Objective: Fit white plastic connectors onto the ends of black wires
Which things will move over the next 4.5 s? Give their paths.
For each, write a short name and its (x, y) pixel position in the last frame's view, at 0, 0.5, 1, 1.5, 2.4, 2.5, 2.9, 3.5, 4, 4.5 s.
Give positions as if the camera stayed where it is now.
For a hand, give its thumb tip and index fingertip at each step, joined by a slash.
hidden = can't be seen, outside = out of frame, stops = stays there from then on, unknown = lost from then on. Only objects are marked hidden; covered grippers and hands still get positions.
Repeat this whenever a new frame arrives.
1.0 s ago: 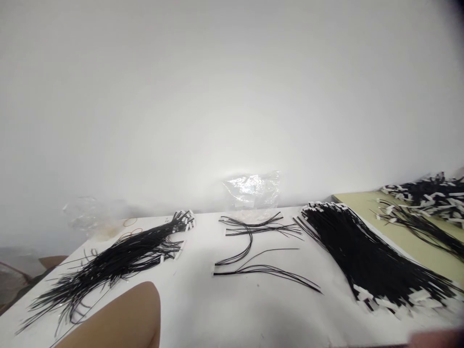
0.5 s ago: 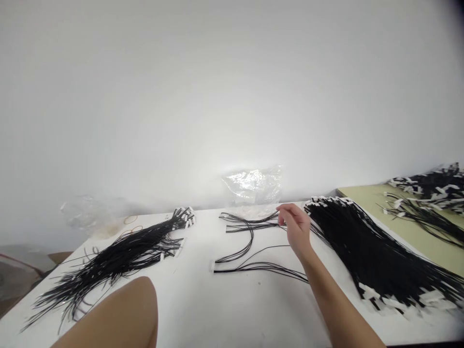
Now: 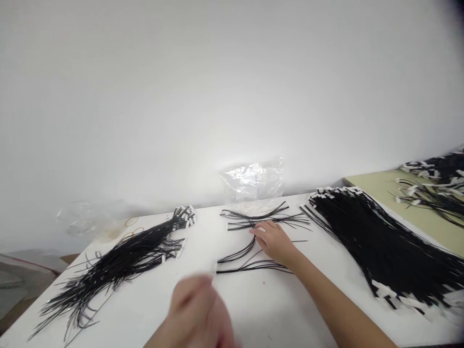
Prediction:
black wire harness with white connectors: (250, 247) (247, 252) (245, 251) (248, 248) (257, 234) stops
left hand: (233, 273)/(242, 267) (218, 228)/(219, 223) (212, 222)/(214, 214) (213, 220)/(215, 221) (236, 230)/(235, 236) (235, 230)/(234, 235) stops
right hand: (259, 236)/(251, 233) (252, 240)/(249, 233) (251, 240)/(242, 227) (254, 237)/(246, 227) (265, 219)/(270, 213) (265, 219)/(269, 213) (253, 228)/(268, 211) (248, 232)/(259, 219) (252, 230)/(262, 219) (252, 233)/(263, 219)

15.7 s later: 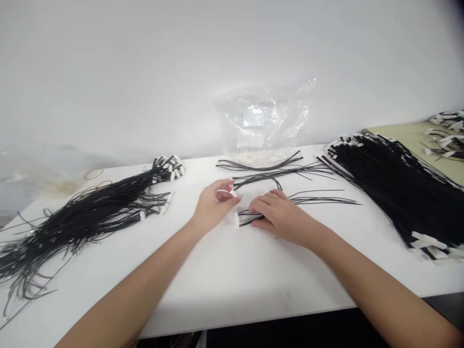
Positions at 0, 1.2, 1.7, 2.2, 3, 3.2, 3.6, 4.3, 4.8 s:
black wire harness with white connectors: (265, 203) (261, 206) (258, 199) (250, 204) (250, 213) (249, 216) (250, 217) (251, 208) (258, 211)
left hand: (240, 198)/(236, 185) (236, 194)/(239, 183) (222, 187)/(222, 181) (218, 188)/(217, 182) (225, 190)/(227, 187) (225, 191)/(227, 186) (226, 192)/(228, 186) (232, 193)/(231, 184) (236, 192)/(238, 181)
right hand: (257, 220)/(255, 216) (255, 213)/(256, 220) (249, 219)/(248, 223) (232, 270)/(219, 246) (246, 227)/(234, 230) (249, 232)/(239, 235) (249, 233)/(243, 241) (290, 180)/(283, 184) (332, 161)/(331, 146)

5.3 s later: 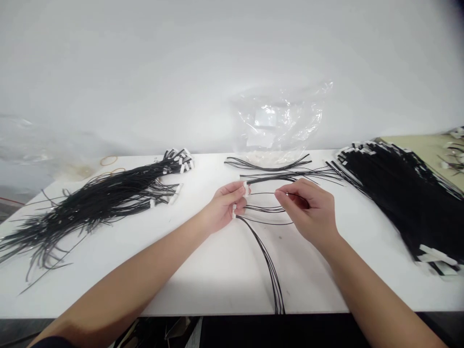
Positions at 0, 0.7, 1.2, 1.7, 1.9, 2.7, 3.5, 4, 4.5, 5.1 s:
right hand: (279, 195)/(279, 197) (280, 196)/(278, 198) (278, 200)/(275, 199) (271, 205)/(267, 204) (267, 205)/(263, 205) (265, 205)/(259, 206) (256, 218)/(257, 225) (253, 214)/(260, 225) (304, 187)/(282, 190) (370, 158)/(352, 159)

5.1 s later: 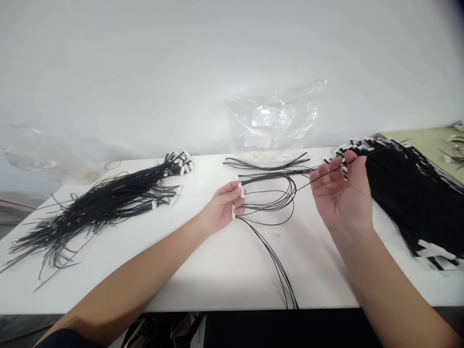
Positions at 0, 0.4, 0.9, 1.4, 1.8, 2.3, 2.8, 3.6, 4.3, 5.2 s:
black wire harness with white connectors: (265, 208) (262, 208) (263, 208) (263, 209) (263, 213) (261, 215) (261, 215) (262, 210) (261, 203) (268, 197)
left hand: (242, 191)/(241, 187) (242, 191)/(241, 183) (242, 191)/(240, 183) (244, 192)/(243, 185) (248, 196)/(247, 189) (249, 197)/(248, 192) (250, 198)/(248, 191) (243, 191)/(241, 187) (235, 188)/(234, 188) (248, 184)/(251, 183)
right hand: (362, 155)/(344, 157) (273, 204)/(272, 206) (273, 206)/(273, 210) (271, 203)/(270, 205) (267, 204)/(262, 205) (265, 205)/(259, 207) (264, 205)/(257, 207) (270, 201)/(262, 200) (254, 219)/(250, 224) (262, 204)/(254, 210)

